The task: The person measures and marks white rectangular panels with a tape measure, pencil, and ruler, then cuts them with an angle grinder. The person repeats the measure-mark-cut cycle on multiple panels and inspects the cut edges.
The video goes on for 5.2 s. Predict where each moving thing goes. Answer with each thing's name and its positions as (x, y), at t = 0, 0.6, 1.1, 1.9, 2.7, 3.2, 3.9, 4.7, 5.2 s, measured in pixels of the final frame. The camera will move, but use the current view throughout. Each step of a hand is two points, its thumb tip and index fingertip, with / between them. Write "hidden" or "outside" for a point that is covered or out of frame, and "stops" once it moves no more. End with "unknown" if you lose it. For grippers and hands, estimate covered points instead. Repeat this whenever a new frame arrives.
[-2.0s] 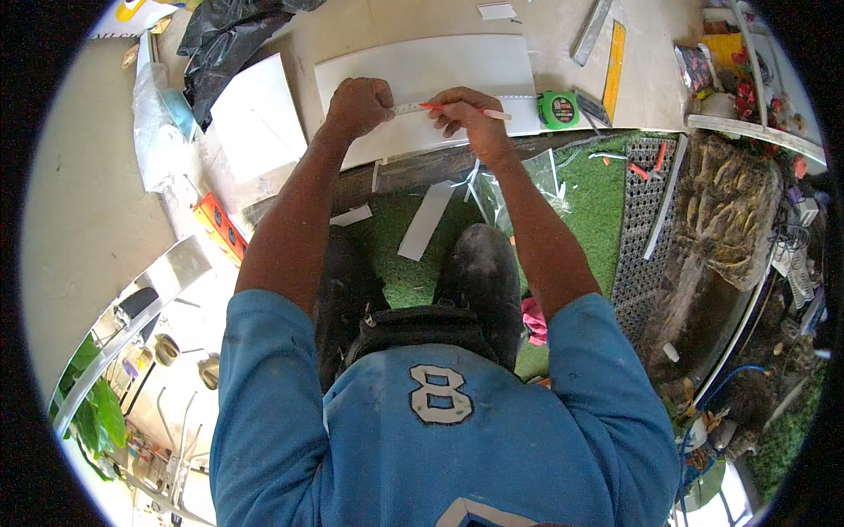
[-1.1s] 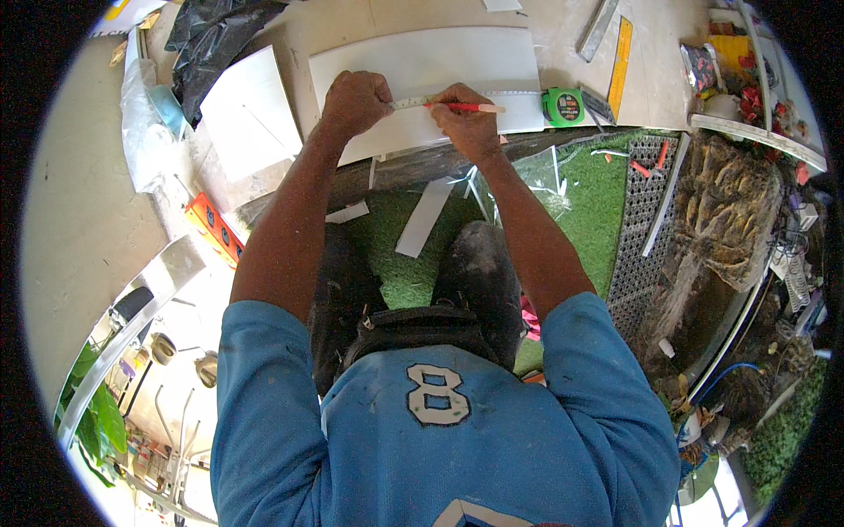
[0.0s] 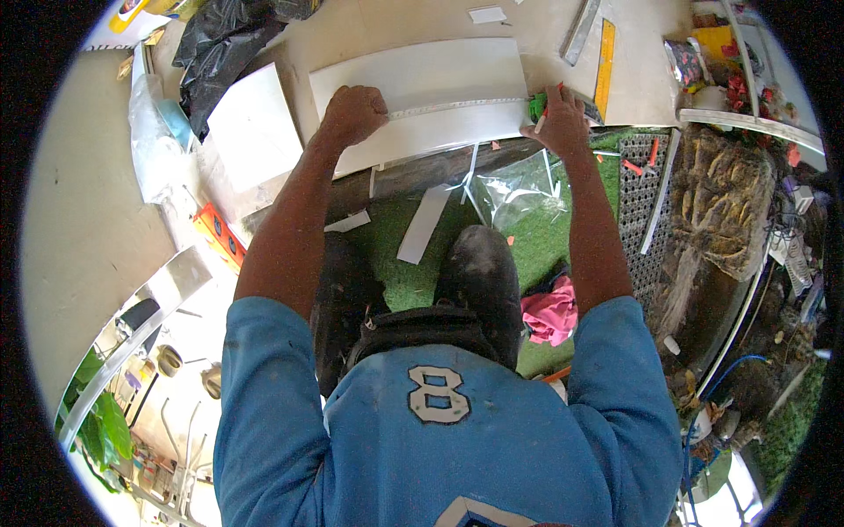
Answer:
green tape measure: (542, 107) (529, 190) (555, 219) stops
red pencil: (502, 137) (546, 162) (601, 115) (497, 159) (444, 164) (445, 163) (443, 161) (432, 50) (447, 112)
yellow try square ruler: (604, 69) (604, 69) (608, 72) (456, 94) (412, 93) stops
left hand: (385, 120)/(377, 113) (477, 165)/(493, 129) (383, 159)/(361, 91) (403, 95)/(382, 54) (410, 114)/(399, 66) stops
right hand: (528, 122)/(543, 87) (514, 208)/(540, 179) (594, 122)/(599, 130) (475, 158)/(473, 164) (420, 159)/(420, 157) (423, 157)/(423, 155) (422, 157)/(419, 156) (421, 49)/(423, 41) (438, 110)/(438, 101)

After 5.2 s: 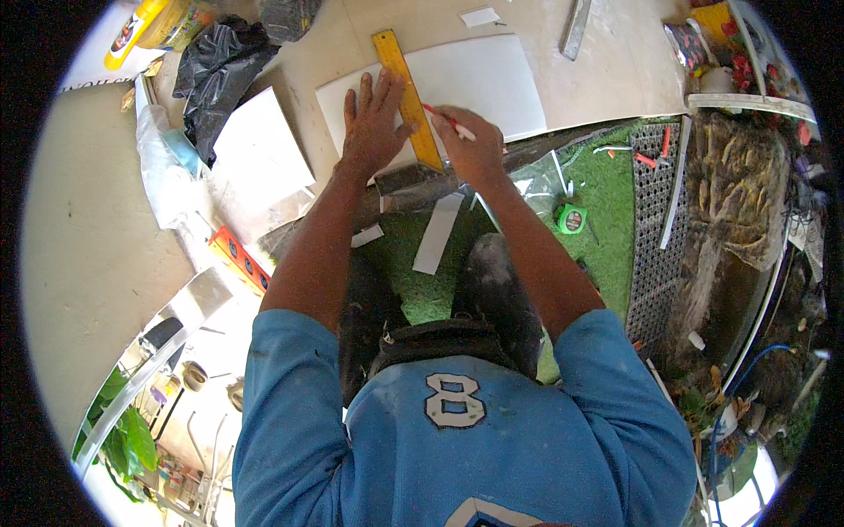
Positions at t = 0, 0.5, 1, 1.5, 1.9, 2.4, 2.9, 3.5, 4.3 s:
white rectangular panel: (435, 92) (435, 92) (432, 96) (431, 111) (407, 106) (290, 118) (296, 124) (337, 28) (343, 35)
red pencil: (448, 121) (465, 175) (587, 142) (550, 102) (520, 75) (485, 48) (489, 54) (493, 62) (493, 62)
yellow try square ruler: (409, 103) (408, 101) (565, 44) (594, 40) stops
cordless angle grinder: (290, 16) (290, 16) (290, 16) (290, 16) (290, 16) (290, 16) outside outside (452, 77)
left hand: (413, 124)/(399, 77) (412, 123)/(397, 78) (380, 150)/(320, 123) (371, 140)/(316, 129) (344, 136)/(332, 120) (255, 164)/(256, 151) (258, 171)/(266, 161) (282, 75)/(290, 79) (286, 76)/(288, 81)
right hand: (438, 120)/(438, 111) (449, 180)/(449, 189) (574, 110)/(569, 122) (551, 107)/(563, 109) (531, 93)/(537, 97) (499, 59)/(510, 52) outside (453, 41)/(471, 21) (471, 123)/(481, 97)

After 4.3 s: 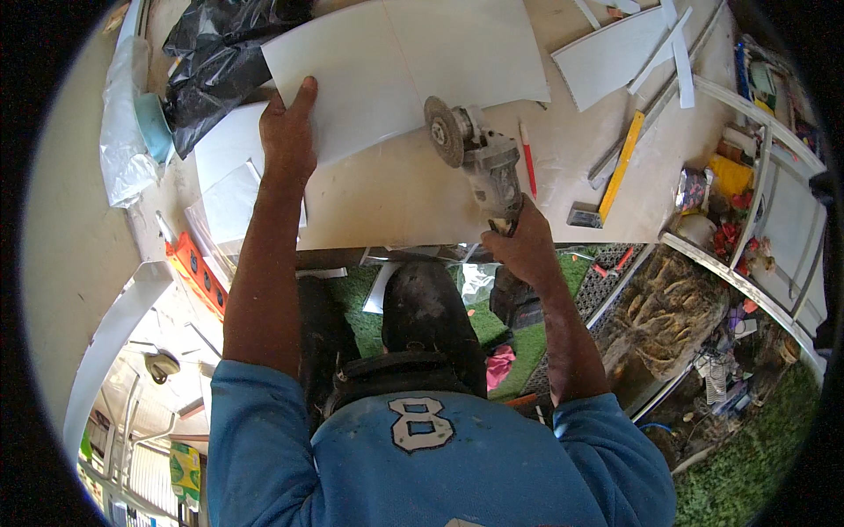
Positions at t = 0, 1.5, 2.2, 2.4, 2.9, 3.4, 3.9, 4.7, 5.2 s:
cordless angle grinder: (496, 191) (497, 188) (496, 189) (496, 189) (495, 185) (493, 177) (491, 167) (484, 149) (481, 143)
right hand: (486, 234)/(503, 204) (489, 231)/(504, 201) (487, 231)/(503, 204) (487, 231)/(504, 205) (486, 228)/(503, 199) (482, 220)/(500, 193) (479, 212)/(497, 187) (479, 193)/(493, 167) (472, 187)/(490, 164)

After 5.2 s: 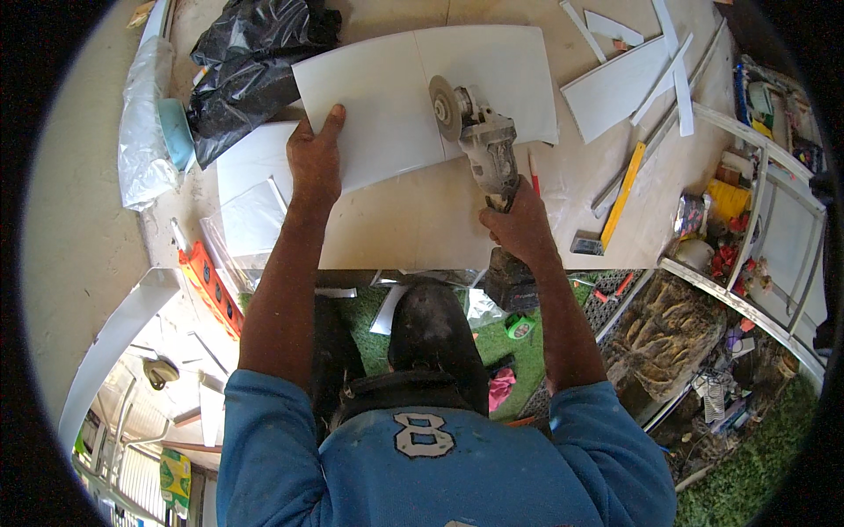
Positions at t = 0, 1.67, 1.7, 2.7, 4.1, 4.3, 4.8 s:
white rectangular panel: (421, 103) (422, 107) (421, 107) (423, 100) (499, 82) (499, 82) (482, 94)
cordless angle grinder: (494, 174) (488, 146) (488, 146) (485, 122) outside outside outside
left hand: (340, 109)/(337, 109) (339, 114)/(340, 109) (339, 113)/(340, 109) (341, 112)/(340, 106) (332, 152)/(308, 121) (336, 153)/(311, 119) (338, 153)/(314, 116)
right hand: (483, 215)/(500, 193) (476, 187)/(492, 166) (475, 186)/(491, 165) (475, 159)/(490, 142) outside outside (476, 78)/(546, 74)

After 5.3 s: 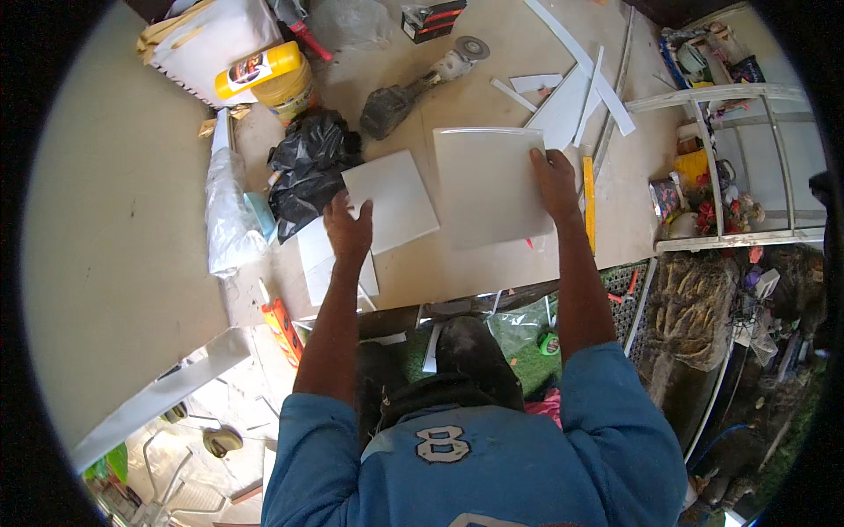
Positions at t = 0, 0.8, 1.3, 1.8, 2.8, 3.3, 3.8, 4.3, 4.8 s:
white rectangular panel: (493, 184) (473, 413) (482, 445) (505, 387) (437, 251) (460, 245) (471, 252) stops
green tape measure: (549, 343) (549, 343) (549, 343) (549, 343) (549, 343) (546, 343) (538, 339) (533, 298) (543, 270)
left hand: (370, 205)/(348, 190) (370, 441)/(389, 441) (383, 503)/(408, 491) (422, 465)/(429, 434) (395, 280)/(388, 265) (430, 264)/(424, 247) (505, 324)/(502, 316) (432, 280)/(428, 277) (431, 254)/(420, 243)
right hand: (532, 153)/(534, 160) (534, 346)/(522, 334) (560, 414)/(554, 397) (591, 382)/(585, 368) (559, 266)/(558, 267) (535, 350)/(553, 326) (529, 347)/(533, 324) (514, 305)/(514, 282) (524, 275)/(532, 255)

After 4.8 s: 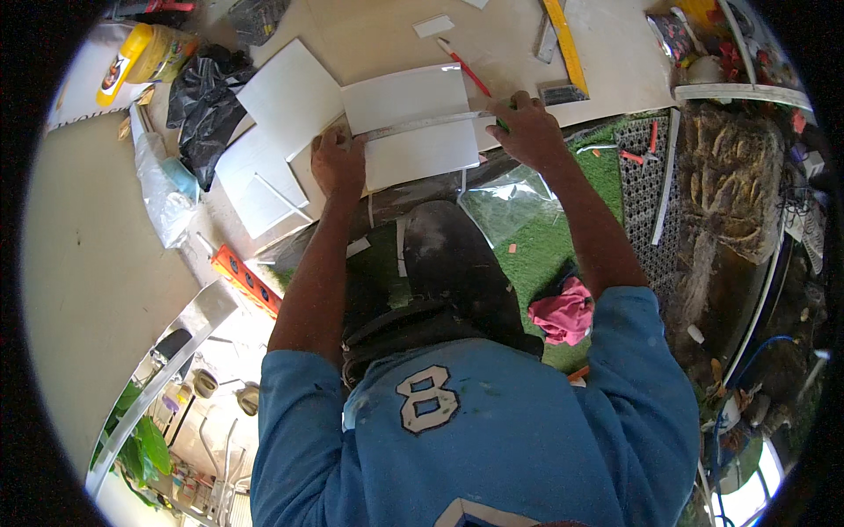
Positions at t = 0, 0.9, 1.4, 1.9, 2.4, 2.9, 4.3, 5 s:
green tape measure: (505, 119) (488, 123) (500, 125) (510, 112) (505, 112) (506, 111) (614, 64) (621, 76)
red pencil: (466, 69) (466, 69) (510, 84) (487, 130) (479, 130) (478, 129) (624, 63) (597, 113)
left hand: (361, 138)/(346, 131) (419, 126)/(417, 121) (418, 124)/(415, 121) (418, 125)/(414, 122) (420, 124)/(416, 121) (422, 124)/(414, 120) (423, 174)/(416, 120) (435, 160)/(420, 106)
right hand: (491, 133)/(494, 107) (476, 114)/(497, 97) (485, 88)/(487, 82) (464, 132)/(465, 123) (464, 131)/(459, 122) (461, 132)/(459, 123) (602, 68)/(613, 55) (580, 100)/(581, 100)

